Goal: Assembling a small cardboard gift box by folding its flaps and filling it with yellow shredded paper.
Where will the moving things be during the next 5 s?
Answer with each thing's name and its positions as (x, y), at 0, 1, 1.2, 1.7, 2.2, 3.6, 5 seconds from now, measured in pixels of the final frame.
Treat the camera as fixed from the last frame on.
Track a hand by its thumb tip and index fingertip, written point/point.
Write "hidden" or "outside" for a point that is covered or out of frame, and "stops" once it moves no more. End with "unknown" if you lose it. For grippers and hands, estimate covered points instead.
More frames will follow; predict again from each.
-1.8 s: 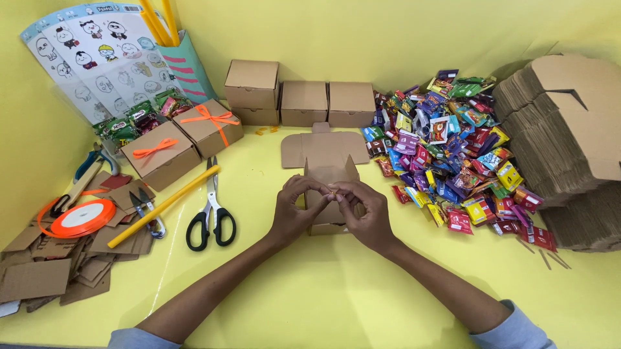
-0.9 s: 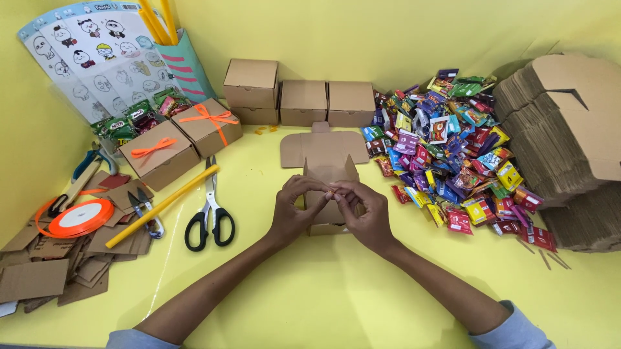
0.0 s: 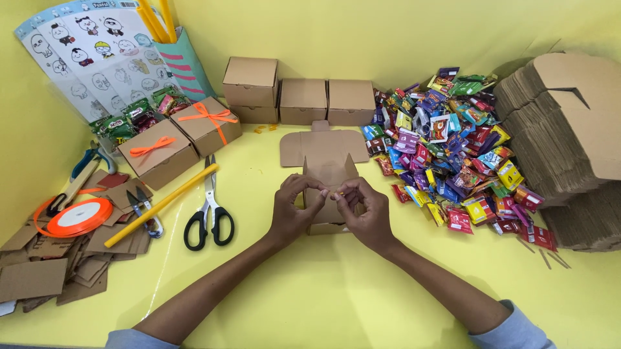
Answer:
left hand: (325, 192)/(325, 190) (311, 181)/(314, 183) (311, 181)/(313, 183) (315, 185)/(315, 169) (330, 197)/(330, 192) (322, 196)/(320, 195) (334, 202)/(334, 189)

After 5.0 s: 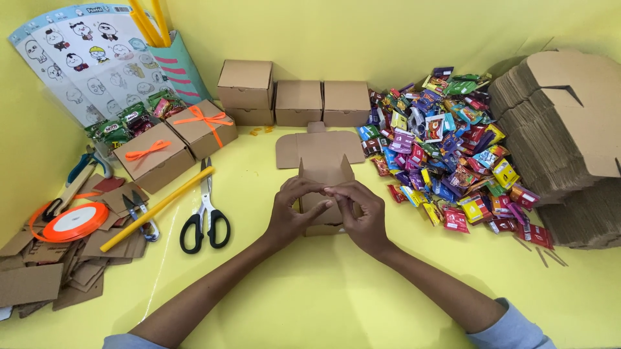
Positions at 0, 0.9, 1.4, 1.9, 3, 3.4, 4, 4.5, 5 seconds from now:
small yellow paper strip: (328, 194) (324, 199) (322, 202) (320, 199) (328, 216) (328, 215) (333, 213) (339, 204) (343, 209)
left hand: (330, 202)/(330, 189) (320, 199)/(317, 200) (318, 203)/(313, 204) (317, 206)/(322, 196) (326, 219)/(324, 219) (324, 215)/(316, 215) (325, 214)/(327, 196) (337, 208)/(337, 203) (338, 209)/(335, 207)
right hand: (334, 192)/(325, 191) (329, 195)/(327, 194) (331, 195)/(330, 194) (327, 203)/(325, 199) (333, 223)/(332, 214) (336, 220)/(336, 213) (338, 217)/(339, 212) (344, 207)/(341, 201) (346, 214)/(348, 209)

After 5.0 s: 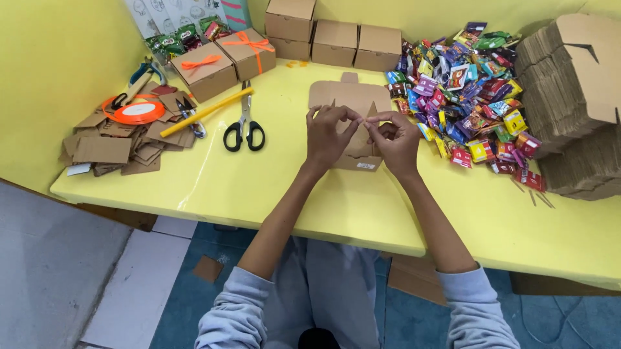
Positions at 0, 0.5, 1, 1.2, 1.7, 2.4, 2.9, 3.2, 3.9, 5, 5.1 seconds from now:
small yellow paper strip: (364, 120) (362, 122) (356, 126) (362, 130) (357, 114) (357, 118) (358, 123) (352, 125) (352, 119) (358, 119) (357, 119)
left hand: (359, 122)/(358, 119) (356, 124)/(354, 123) (343, 125)/(338, 121) (344, 128)/(347, 120) (353, 119)/(353, 115) (353, 131)/(357, 116) (355, 130)/(355, 123) (353, 129)/(352, 128) (340, 118)/(340, 123) (353, 127)/(359, 109) (356, 131)/(359, 115)
right hand: (366, 123)/(369, 119) (369, 124)/(367, 120) (366, 129)/(365, 122) (365, 131)/(368, 125) (361, 113)/(361, 108) (361, 122)/(361, 117) stops

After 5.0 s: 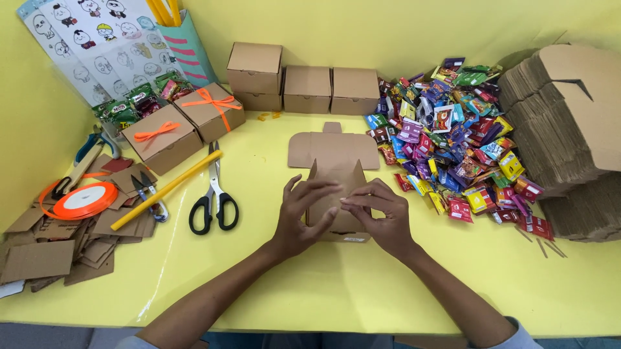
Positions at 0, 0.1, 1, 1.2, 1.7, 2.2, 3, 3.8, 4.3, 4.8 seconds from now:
small yellow paper strip: (342, 201) (341, 200) (340, 202) (340, 194) (334, 187) (333, 185) (343, 203) (340, 195) (340, 189) (334, 165)
left hand: (337, 210)/(342, 189) (341, 213)/(343, 195) (338, 207)/(337, 199) (333, 199)/(335, 192) (313, 184)/(320, 183) (305, 180)/(312, 179) (342, 213)/(345, 198) (334, 202)/(332, 198) (329, 195)/(329, 190) (332, 170)/(334, 158)
right hand: (343, 203)/(343, 201) (342, 203)/(342, 200) (344, 205)/(344, 200) (346, 199)/(345, 197) (356, 192)/(347, 191) (357, 192)/(358, 188) (346, 204)/(345, 202) (350, 199)/(345, 196) (354, 189)/(353, 183) (342, 164)/(333, 163)

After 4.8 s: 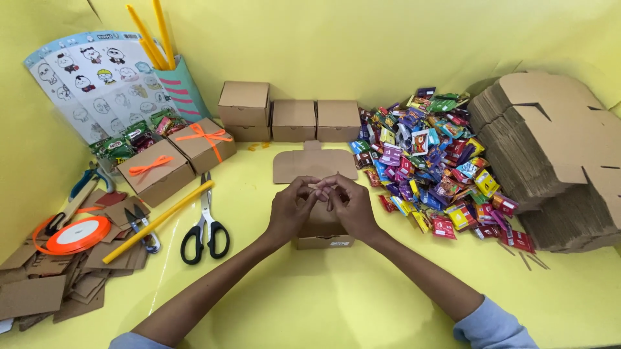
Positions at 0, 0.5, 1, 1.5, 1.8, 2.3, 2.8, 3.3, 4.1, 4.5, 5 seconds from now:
left hand: (317, 194)/(319, 182) (317, 196)/(320, 192) (320, 198)/(316, 195) (319, 205)/(317, 198) (312, 194)/(313, 194) (303, 188)/(304, 187) (302, 190)/(303, 188) (318, 199)/(318, 194) (316, 195)/(320, 192) (318, 198)/(317, 199) (316, 195)/(314, 201)

